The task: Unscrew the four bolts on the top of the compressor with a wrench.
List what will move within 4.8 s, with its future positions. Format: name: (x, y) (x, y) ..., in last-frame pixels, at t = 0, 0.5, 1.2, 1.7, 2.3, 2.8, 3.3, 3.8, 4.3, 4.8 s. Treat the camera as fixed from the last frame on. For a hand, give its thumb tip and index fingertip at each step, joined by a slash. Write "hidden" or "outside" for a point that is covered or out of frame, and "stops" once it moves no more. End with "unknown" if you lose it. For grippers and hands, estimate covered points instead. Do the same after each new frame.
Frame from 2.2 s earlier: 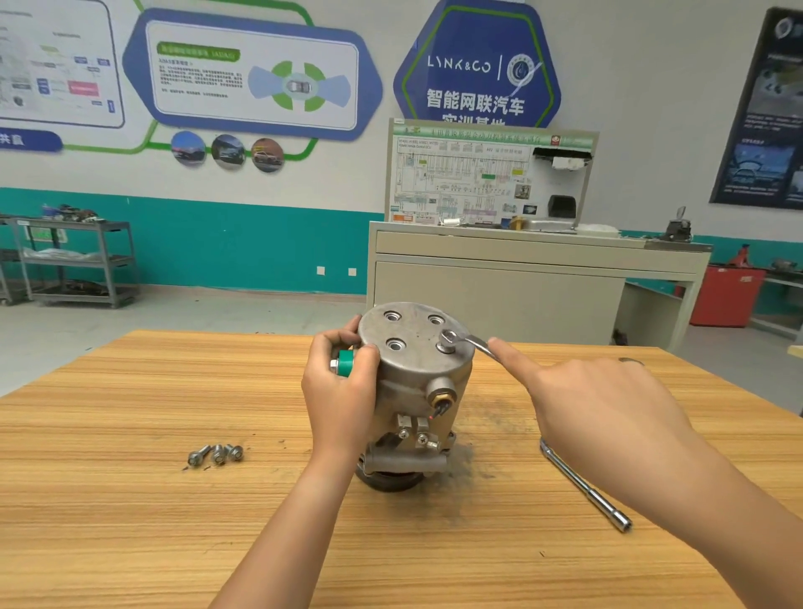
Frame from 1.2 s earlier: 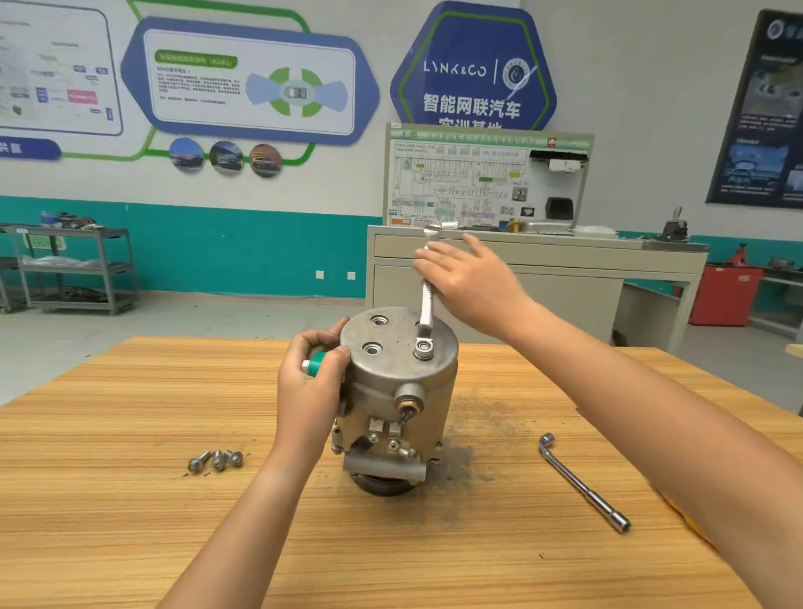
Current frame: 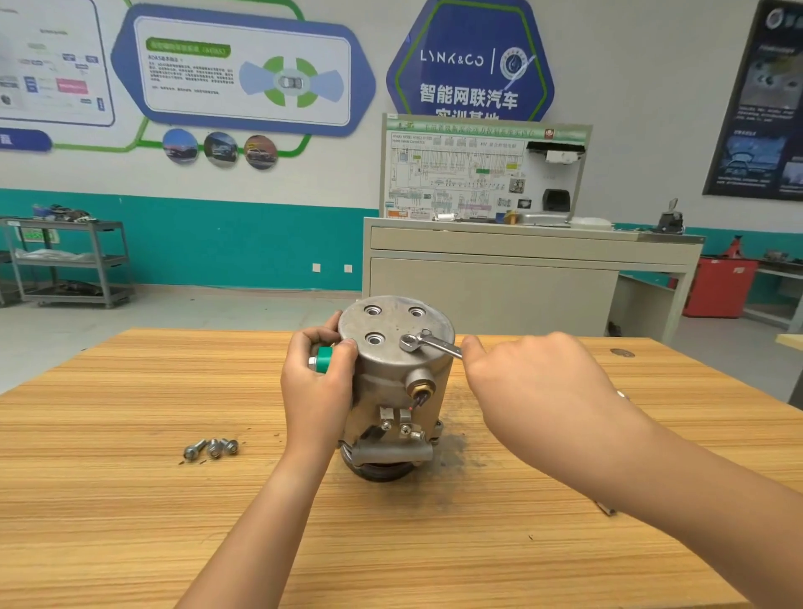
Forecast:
silver offset ring wrench: (502, 367) (519, 356) (463, 295) (502, 268) (519, 363) (470, 299) (502, 264) (514, 360) (527, 357) (522, 353)
silver hex bolt: (410, 343) (423, 335) (420, 337) (425, 335) (426, 337) (429, 334) (432, 335) (427, 335) (434, 331) (427, 334)
right hand: (499, 365)/(466, 326) (511, 352)/(472, 303) (473, 297)/(468, 271) (493, 285)/(476, 240) (516, 363)/(464, 293) (486, 302)/(483, 286) (497, 278)/(492, 261) (524, 367)/(469, 301) (537, 356)/(470, 292) (531, 365)/(484, 311)

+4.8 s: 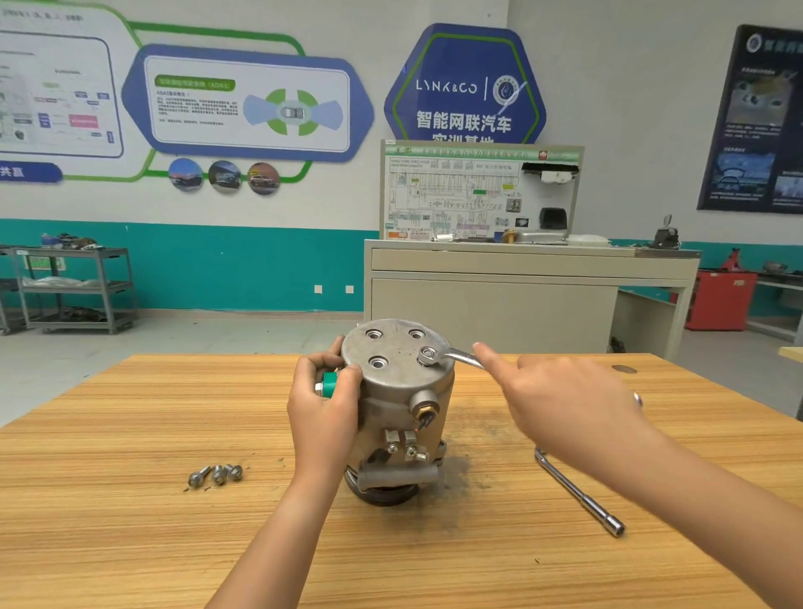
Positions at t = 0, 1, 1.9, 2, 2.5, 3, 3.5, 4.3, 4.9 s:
silver offset ring wrench: (521, 374) (514, 381) (424, 311) (419, 311) (505, 378) (529, 379) (511, 391) (504, 389) (514, 378)
right hand: (529, 386)/(483, 333) (512, 380)/(468, 317) (417, 295)/(397, 267) (411, 293)/(392, 268) (491, 375)/(458, 324) (524, 372)/(472, 315) (496, 400)/(453, 326) (495, 398)/(453, 326) (508, 380)/(452, 318)

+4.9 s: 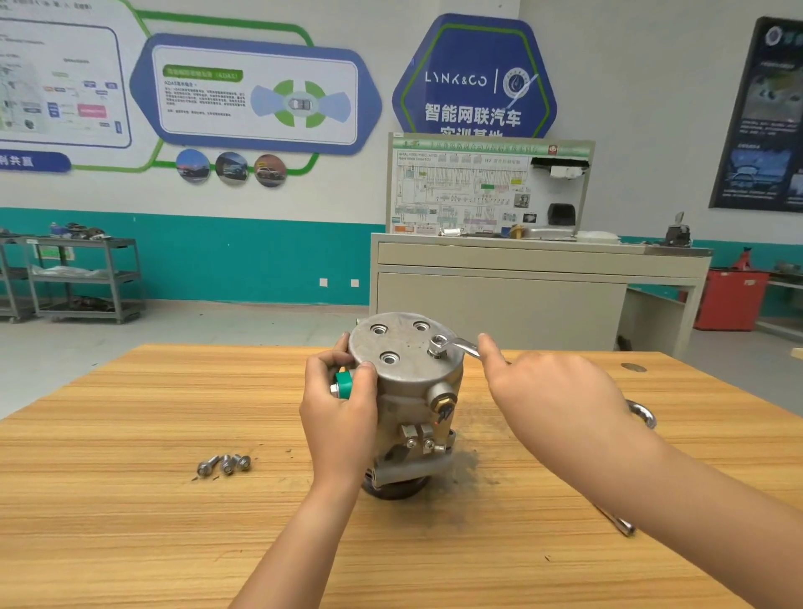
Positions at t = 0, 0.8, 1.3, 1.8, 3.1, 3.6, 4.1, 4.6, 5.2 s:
silver offset ring wrench: (529, 374) (508, 329) (501, 262) (536, 371) (538, 372) (530, 385) (432, 301) (539, 363) (534, 359)
right hand: (523, 376)/(467, 312) (501, 329)/(500, 315) (488, 270)/(478, 238) (522, 361)/(460, 303) (519, 366)/(488, 321) (531, 384)/(476, 317) (437, 298)/(431, 286) (533, 358)/(488, 317) (545, 389)/(524, 350)

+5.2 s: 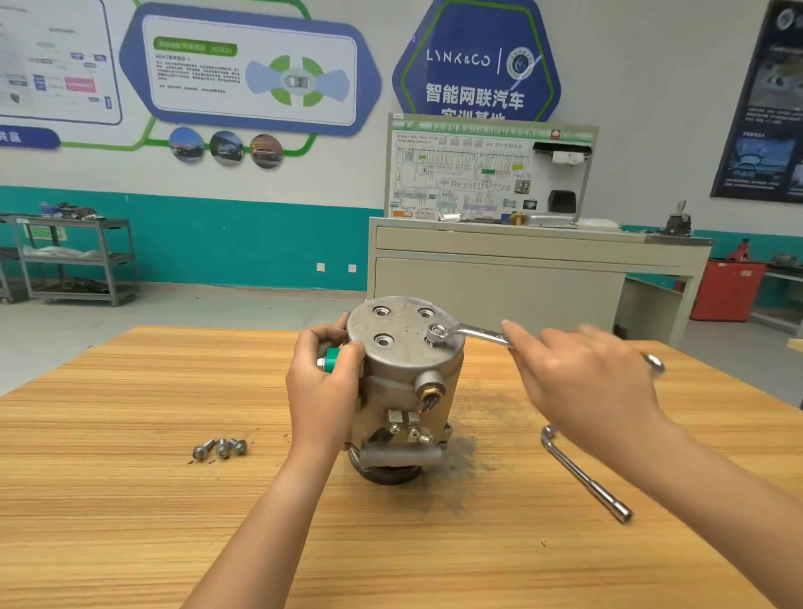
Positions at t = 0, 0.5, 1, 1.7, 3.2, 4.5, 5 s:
silver offset ring wrench: (537, 347) (436, 277) (532, 354) (497, 304) (534, 375) (454, 292) (521, 270)
silver hex bolt: (435, 335) (441, 336) (440, 338) (434, 336) (447, 338) (455, 339) (440, 337)
left hand: (351, 345)/(350, 338) (358, 341)/(355, 336) (358, 344)/(355, 340) (352, 342)/(351, 340) (369, 344)/(364, 341) (370, 334)/(368, 330) (357, 347)/(354, 339)
right hand: (548, 378)/(527, 337) (446, 273)/(435, 261) (521, 350)/(513, 344) (508, 315)/(502, 298) (527, 386)/(477, 308) (459, 292)/(446, 271) (515, 290)/(503, 236)

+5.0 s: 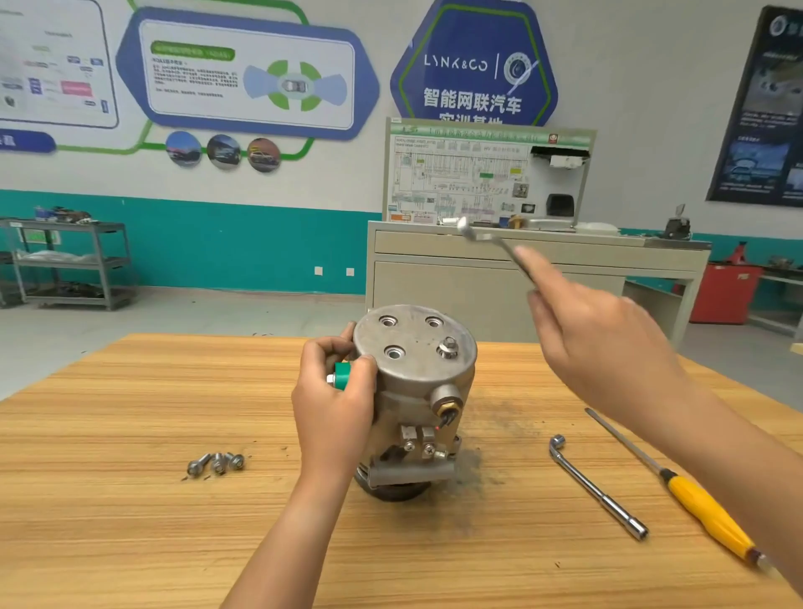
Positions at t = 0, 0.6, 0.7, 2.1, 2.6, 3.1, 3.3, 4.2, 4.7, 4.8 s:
silver offset ring wrench: (534, 276) (549, 396) (547, 393) (548, 355) (552, 371) (448, 295) (423, 293) (568, 379) (559, 385) (560, 385)
left hand: (360, 357)/(357, 349) (373, 358)/(368, 352) (373, 357)/(368, 354) (365, 358)/(357, 354) (368, 359)/(360, 355) (356, 352)/(354, 343) (356, 351)/(355, 344) (381, 354)/(376, 344) (382, 358)/(375, 350) (378, 359)/(371, 350)
right hand: (528, 298)/(515, 240) (570, 406)/(494, 318) (562, 412)/(485, 322) (537, 343)/(495, 292) (532, 360)/(478, 294) (437, 275)/(417, 239) (408, 280)/(393, 253) (560, 373)/(491, 293) (550, 381)/(485, 301) (552, 379)/(487, 301)

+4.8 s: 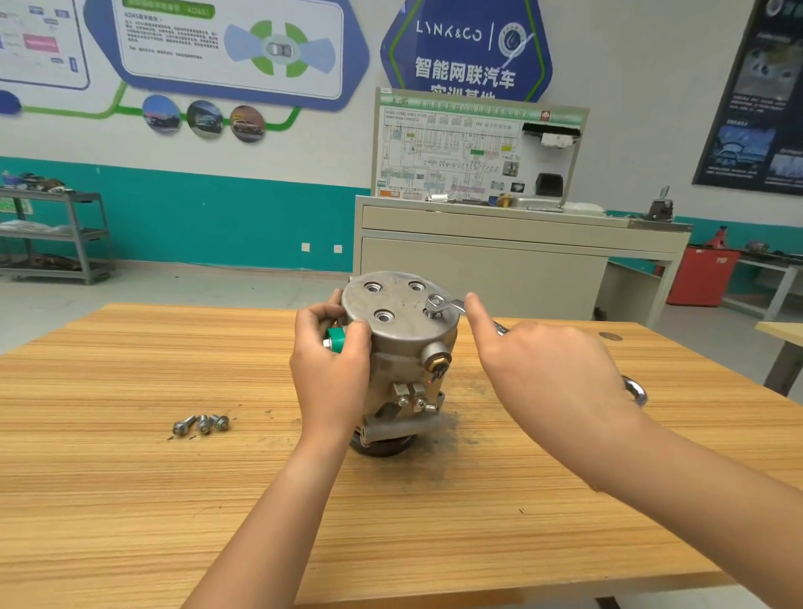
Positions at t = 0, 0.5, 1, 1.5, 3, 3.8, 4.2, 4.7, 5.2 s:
silver offset ring wrench: (527, 344) (440, 264) (488, 256) (538, 331) (402, 258) (396, 250) (451, 187) (535, 318) (529, 318)
left hand: (357, 322)/(351, 313) (350, 313)/(347, 304) (349, 320)/(345, 309) (352, 322)/(346, 312) (340, 320)/(337, 319) (340, 320)/(337, 320) (342, 322)/(340, 318) (365, 325)/(356, 315) (354, 317)/(342, 302)
right hand: (520, 339)/(462, 265) (446, 264)/(438, 248) (483, 258)/(479, 253) (536, 322)/(502, 304) (398, 242)/(365, 224) (396, 245)/(378, 237) (436, 186)/(441, 179) (528, 312)/(470, 253) (519, 332)/(512, 293)

